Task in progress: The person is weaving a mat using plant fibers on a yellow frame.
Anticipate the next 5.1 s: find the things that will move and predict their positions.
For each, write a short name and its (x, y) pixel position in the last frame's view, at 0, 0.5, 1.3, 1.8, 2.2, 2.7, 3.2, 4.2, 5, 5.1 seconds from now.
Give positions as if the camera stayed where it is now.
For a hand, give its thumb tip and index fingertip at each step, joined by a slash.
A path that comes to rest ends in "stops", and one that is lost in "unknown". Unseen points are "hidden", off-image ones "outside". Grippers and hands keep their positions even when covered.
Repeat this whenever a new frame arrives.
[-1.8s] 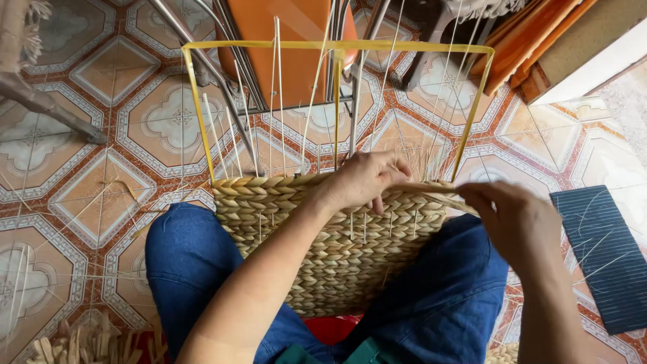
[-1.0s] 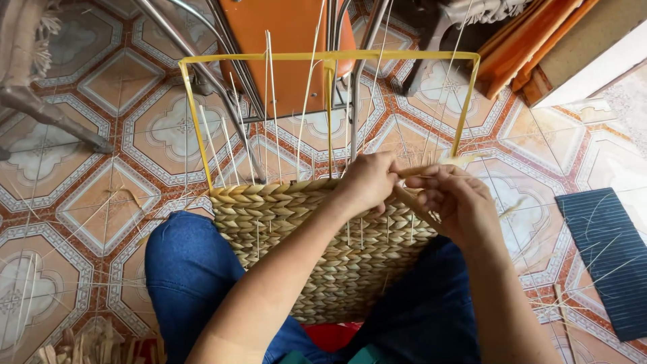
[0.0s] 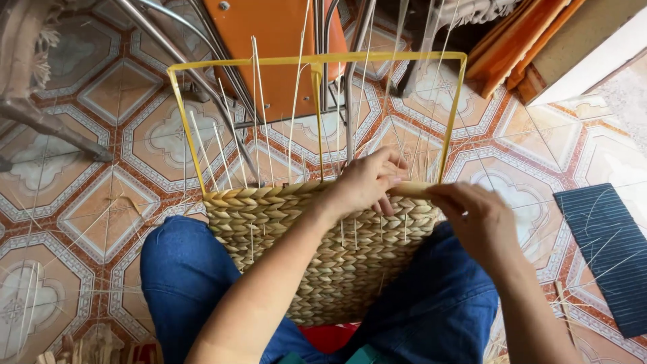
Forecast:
long dried fiber strand: (412, 189) (464, 140) (516, 169) (518, 173) (483, 246) (485, 242) (519, 234) (514, 115) (541, 169) (541, 166)
short dried fiber strand: hidden hidden (420, 197) (410, 196) (418, 204) (418, 203) (418, 202) (416, 207) (409, 208) (411, 204)
left hand: (403, 175)/(403, 168) (398, 180)/(390, 156) (403, 168)/(404, 167) (403, 166)/(399, 164) (403, 171)/(400, 173) (410, 173)/(403, 175) (405, 169)/(402, 166) (402, 171)/(403, 169) (403, 179)/(408, 174) (396, 169)/(407, 159)
right hand: (435, 201)/(434, 191) (420, 176)/(417, 157) (456, 184)/(443, 175) (424, 183)/(417, 171) (413, 178)/(412, 154) (432, 171)/(430, 163) (454, 159)/(445, 161) (488, 185)/(491, 134) (439, 177)/(436, 176) (442, 179)/(439, 178)

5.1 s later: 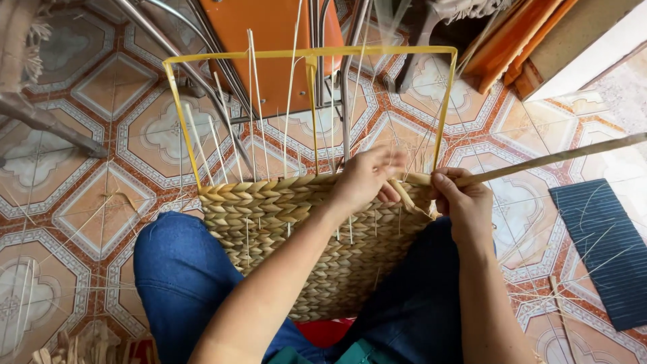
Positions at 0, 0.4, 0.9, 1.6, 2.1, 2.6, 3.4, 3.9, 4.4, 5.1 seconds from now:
long dried fiber strand: (536, 162) (517, 197) (445, 186) (429, 202) (443, 203) (548, 192) (429, 84) (536, 170) (431, 190) (448, 262)
short dried fiber strand: (407, 200) (411, 204) (445, 168) (481, 179) (435, 183) (435, 190) (434, 201) (449, 199) (426, 171) (398, 137)
left hand: (393, 166)/(403, 156) (408, 165)/(405, 167) (423, 172)/(415, 174) (416, 174)/(414, 175) (407, 164)/(403, 155) (434, 179)/(425, 179) (412, 177)/(410, 186) (425, 165)/(424, 159) (430, 170)/(430, 170) (409, 165)/(410, 156)
right hand: (438, 176)/(435, 174) (446, 190)/(434, 191) (459, 170)/(457, 162) (430, 186)/(426, 181) (449, 186)/(453, 182) (445, 185)/(447, 174) (446, 148)/(434, 133) (502, 170)/(502, 160) (449, 193)/(449, 179) (425, 176)/(421, 166)

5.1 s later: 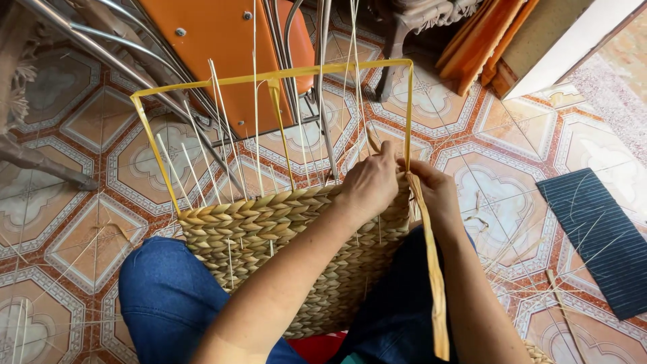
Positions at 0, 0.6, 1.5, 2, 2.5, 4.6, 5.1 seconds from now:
long dried fiber strand: (433, 258) (432, 266) (313, 176) (294, 188) hidden hidden hidden
short dried fiber strand: (374, 142) (375, 204) (389, 208) (388, 180) (388, 153) hidden hidden
left hand: (387, 167)/(387, 158) (385, 202)/(384, 191) (372, 178)/(359, 178) (374, 188)/(366, 194) (378, 175)/(376, 179) (180, 355)/(178, 356) (177, 335)/(172, 341)
right hand: (404, 176)/(400, 167) (419, 184)/(418, 164) (400, 171)/(392, 166) (425, 158)/(417, 156) (390, 169)/(392, 160) unknown

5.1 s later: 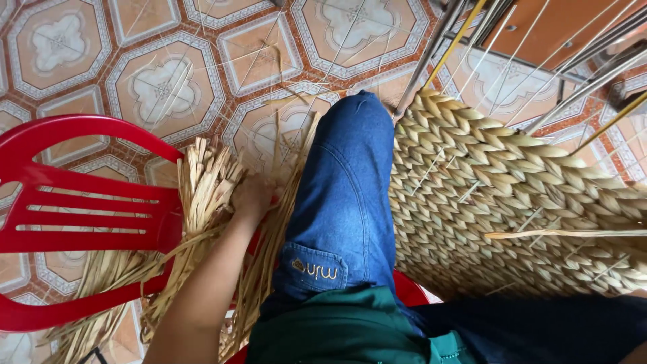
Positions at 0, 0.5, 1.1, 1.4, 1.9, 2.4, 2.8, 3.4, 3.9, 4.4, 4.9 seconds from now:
woven mat on yellow frame: hidden (533, 195) (524, 210) (509, 208) (492, 202) (497, 202) (497, 204) (488, 205) stops
long dried fiber strand: hidden (581, 237) (526, 241) (523, 245) (519, 251) (466, 246) (498, 257) (551, 275) (574, 209) (597, 142) (562, 153)
long golden fiber strand: hidden (288, 81) (433, 154) (438, 184) (420, 186) (417, 187) (422, 185) (401, 170) (415, 178) (417, 179) (400, 189)
left hand: (274, 180)/(265, 182) (285, 104)/(291, 106) (589, 225)/(607, 208) outside (646, 219)/(640, 216) outside/(635, 210) outside (624, 221)/(610, 219) (590, 227)/(635, 210) (642, 217)/(622, 204) (607, 207)/(604, 195)

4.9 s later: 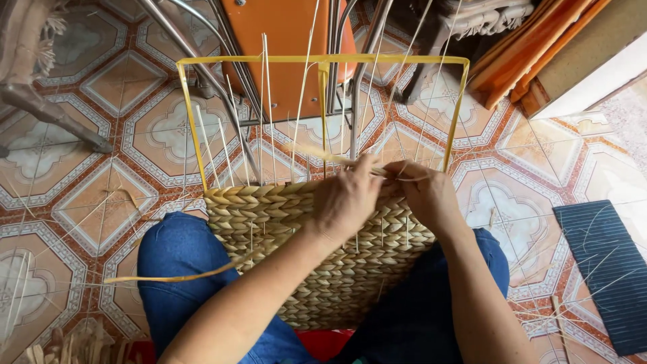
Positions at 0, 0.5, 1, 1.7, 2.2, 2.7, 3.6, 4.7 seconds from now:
woven mat on yellow frame: (323, 222) (331, 224) (330, 222) (328, 222) (333, 221) (332, 224) (337, 223) (334, 219)
long dried fiber strand: (339, 160) (314, 183) (318, 185) (358, 192) (302, 158) (305, 189) (371, 160) (325, 179)
long golden fiber strand: (243, 259) (234, 239) (283, 187) (305, 154) (217, 200) (240, 194) (255, 206) (276, 207)
left hand: (384, 179)/(379, 172) (373, 177)/(377, 169) (391, 191)/(386, 191) (348, 139)/(385, 145) (370, 183)/(366, 157) (361, 200)/(367, 187) (389, 181)/(384, 180) (262, 213)/(265, 213)
right hand: (400, 176)/(397, 171) (413, 171)/(412, 164) (395, 176)/(400, 166) (392, 170)/(392, 163) (394, 174)/(390, 166) (410, 165)/(408, 162) (392, 173)/(390, 167) (368, 192)/(366, 173)

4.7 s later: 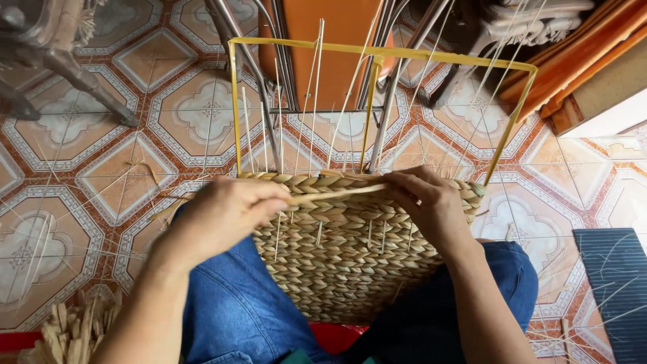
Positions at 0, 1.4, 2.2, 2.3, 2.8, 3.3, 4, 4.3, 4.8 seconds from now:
long dried fiber strand: (349, 176) (360, 200) (373, 162) (379, 151) (364, 177) (343, 175) hidden hidden hidden
long golden fiber strand: (298, 199) (320, 138) (306, 109) (307, 109) (310, 124) (308, 201) hidden hidden hidden
left hand: (286, 205)/(288, 205) (338, 184)/(335, 183) (377, 181)/(363, 170) (378, 172)/(369, 161) (363, 180)/(355, 176) (298, 213)/(285, 204) (136, 288)/(136, 281) (205, 323)/(201, 332) (189, 339)/(182, 342)
right hand: (391, 193)/(391, 174) (393, 173)/(394, 168) (385, 173)/(385, 163) (388, 170)/(391, 162) (385, 174)/(380, 167) (393, 173)/(394, 157) unknown

